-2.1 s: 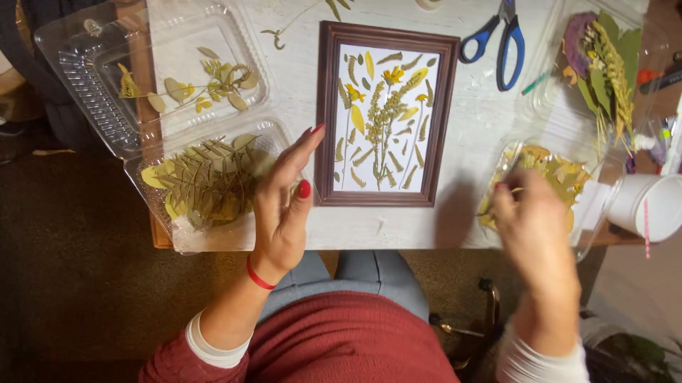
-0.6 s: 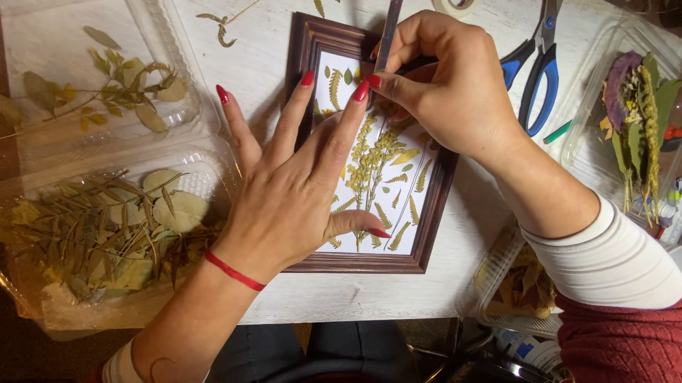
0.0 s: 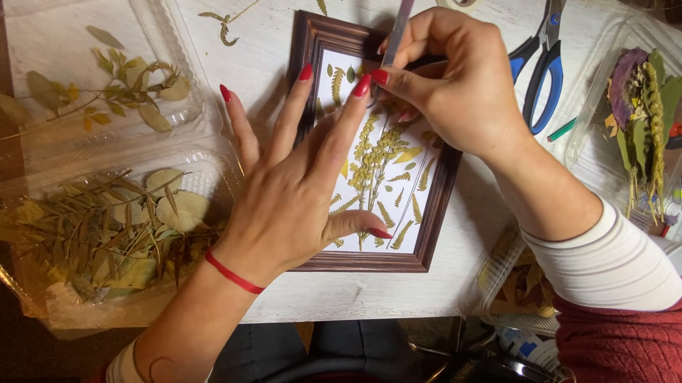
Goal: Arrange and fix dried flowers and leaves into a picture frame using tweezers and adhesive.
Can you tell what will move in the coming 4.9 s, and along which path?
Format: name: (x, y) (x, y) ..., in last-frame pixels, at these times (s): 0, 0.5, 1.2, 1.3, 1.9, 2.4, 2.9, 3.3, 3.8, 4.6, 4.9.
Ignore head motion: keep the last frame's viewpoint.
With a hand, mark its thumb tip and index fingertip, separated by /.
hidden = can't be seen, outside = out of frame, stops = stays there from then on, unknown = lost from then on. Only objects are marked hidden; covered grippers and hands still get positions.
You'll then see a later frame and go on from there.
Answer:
metal tweezers: (395, 37) (558, 115) (570, 145) (604, 164) (525, 245) (493, 257) (486, 228) (489, 163) (440, 73) (412, 68) (415, 66)
left hand: (385, 230)/(356, 91) (423, 281)/(392, 140) (390, 266)/(413, 178) (368, 250)/(416, 189) (357, 244)/(413, 198) (349, 243)/(403, 201) (323, 227)/(401, 204) (299, 226)/(374, 169) (308, 172)/(311, 111) (321, 123)/(380, 84) (337, 120)/(377, 87)
right hand: (385, 73)/(394, 54) (542, 136)/(551, 135) (553, 153)/(577, 150) (563, 167)/(590, 164) (488, 212)/(507, 205) (459, 224)/(474, 217) (458, 196)/(478, 203) (451, 173)/(477, 163) (415, 97)/(435, 85) (391, 85)/(422, 64) (393, 88)/(422, 63)

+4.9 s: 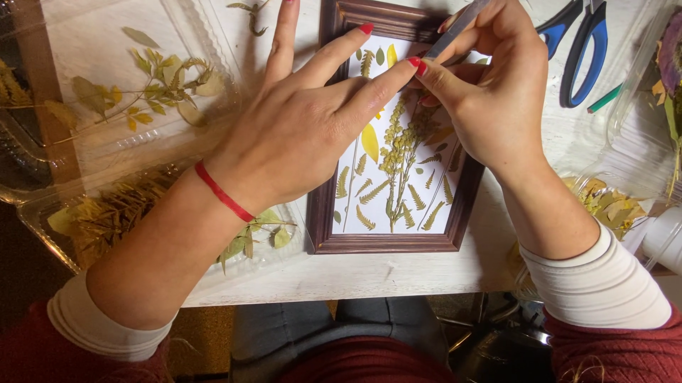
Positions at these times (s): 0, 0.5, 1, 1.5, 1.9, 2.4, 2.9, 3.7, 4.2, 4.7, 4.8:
metal tweezers: (450, 35) (448, 36) (453, 46) (616, 85) (618, 104) (584, 104) (581, 99) (576, 94) (487, 54) (398, 58) (398, 58)
small green oval leaf: (523, 146) (523, 146) (523, 146) (523, 146) (523, 146) (523, 146) (523, 146) (530, 145) (459, 135) (371, 123) (370, 125)
left hand: (362, 98)/(408, 61) (364, 99)/(409, 62) (371, 101)/(403, 69) (405, 137)/(441, 77) (500, 234)/(532, 196) (511, 237)/(521, 172) (519, 243)/(508, 170) (516, 254)/(514, 173) (456, 265)/(431, 196) (430, 234)/(391, 159) (431, 231)/(392, 154)
right hand: (423, 61)/(459, 31) (422, 63)/(458, 42) (428, 74)/(468, 50) (581, 98)/(647, 74) (599, 122)/(638, 105) (565, 122)/(595, 98) (564, 119)/(595, 98) (560, 109)/(588, 94) (495, 59)/(505, 37) (397, 65)/(404, 52) (398, 67)/(405, 49)

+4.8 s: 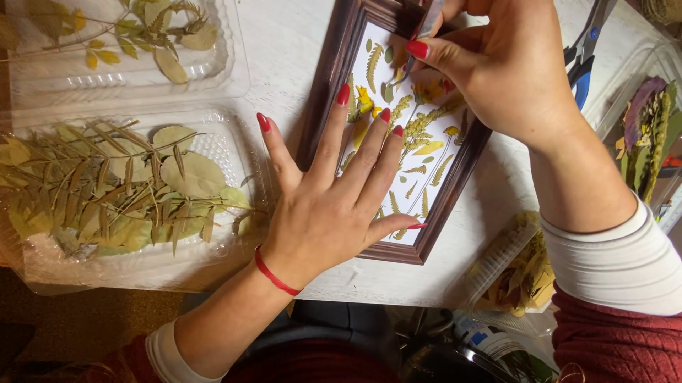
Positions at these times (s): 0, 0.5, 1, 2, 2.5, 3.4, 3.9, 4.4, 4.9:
metal tweezers: (425, 27) (423, 29) (418, 30) (425, 24) (539, 47) (593, 114) (596, 115) (602, 107) (599, 110)
left hand: (420, 224)/(394, 136) (417, 213)/(394, 128) (418, 213)/(392, 121) (424, 210)/(390, 114) (434, 206)/(396, 102) (447, 204)/(409, 93) (449, 204)/(409, 92) (448, 204)/(415, 88) (444, 200)/(412, 86)
right hand: (423, 37)/(435, 18) (419, 38)/(431, 19) (416, 40)/(428, 24) (427, 30)/outside (528, 64)/(575, 28) (568, 129)/(623, 114) (564, 128)/(623, 111) (563, 126)/(618, 113) (559, 130)/(620, 117)

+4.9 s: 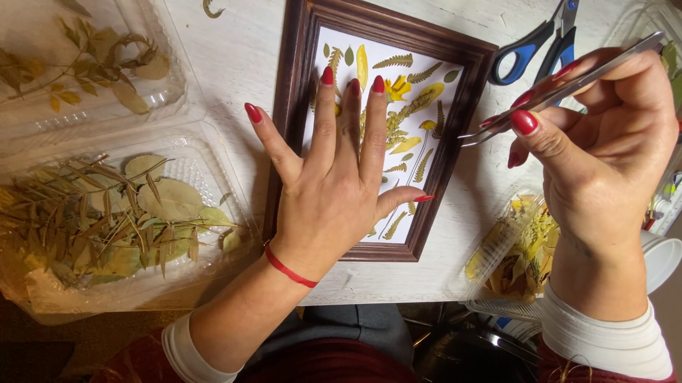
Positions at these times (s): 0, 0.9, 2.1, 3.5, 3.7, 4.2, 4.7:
metal tweezers: (559, 93) (518, 69) (457, 50) (518, 73) (521, 75) (521, 73) (543, 84)
left hand: (425, 197)/(374, 91) (425, 216)/(397, 113) (418, 214)/(390, 116) (429, 223)/(401, 104) (429, 220)/(404, 103) (423, 201)/(386, 81) (378, 5)/outside
right hand: (523, 116)/(583, 97) (497, 87)/(531, 57) (453, 57)/(465, 27) (511, 92)/(542, 72) (515, 95)/(545, 73) (520, 89)/(549, 61) (558, 76)/(565, 79)

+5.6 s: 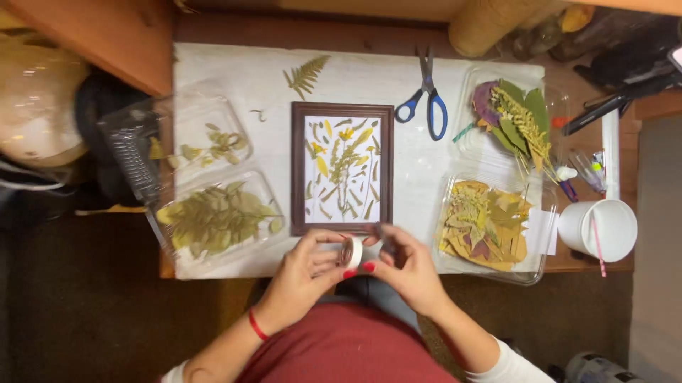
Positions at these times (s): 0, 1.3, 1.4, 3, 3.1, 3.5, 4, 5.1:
metal tweezers: (384, 238) (373, 242) (380, 208) hidden hidden (397, 172) stops
roll of white tape: (352, 253) (345, 299) (339, 299) (295, 262) (288, 260) (292, 257) (298, 265) (301, 206)
blue-handled scissors: (426, 94) (426, 94) (426, 94) hidden (423, 122) (383, 238) (370, 247) (406, 196)
left hand: (347, 263)/(345, 239) (345, 311)/(352, 282) (341, 314)/(346, 283) (304, 276)/(300, 244) (298, 275)/(293, 244) (301, 273)/(297, 241) (304, 280)/(305, 247) (307, 217)/(302, 167)
right hand: (376, 257)/(378, 230) (366, 267)/(368, 232) (381, 227)/(380, 206) unknown

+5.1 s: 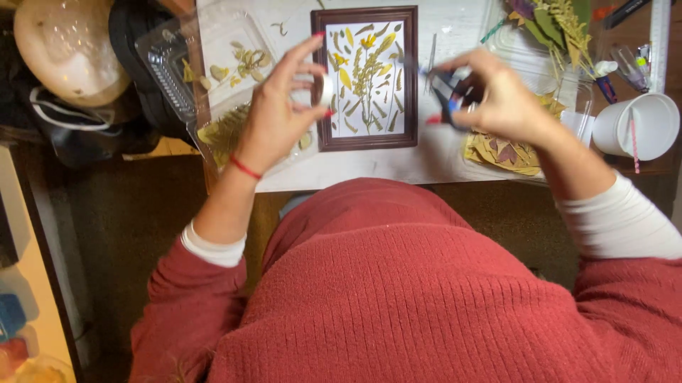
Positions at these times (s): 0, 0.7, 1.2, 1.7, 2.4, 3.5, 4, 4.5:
roll of white tape: (323, 90) outside outside stops
blue-handled scissors: (439, 85) outside outside outside stops
left hand: (329, 105)/(324, 40) (382, 10)/outside outside (358, 53)/(374, 22) (345, 75)/(362, 44) (333, 71)/(352, 47) (336, 75)/(357, 55) (337, 77)/(350, 48)
right hand: (447, 120)/(444, 71) (430, 17)/outside (436, 11)/outside (389, 44)/(404, 37) (381, 61)/(398, 63) (372, 74)/(398, 71) (367, 73)/(392, 76) (365, 72)/(388, 83)

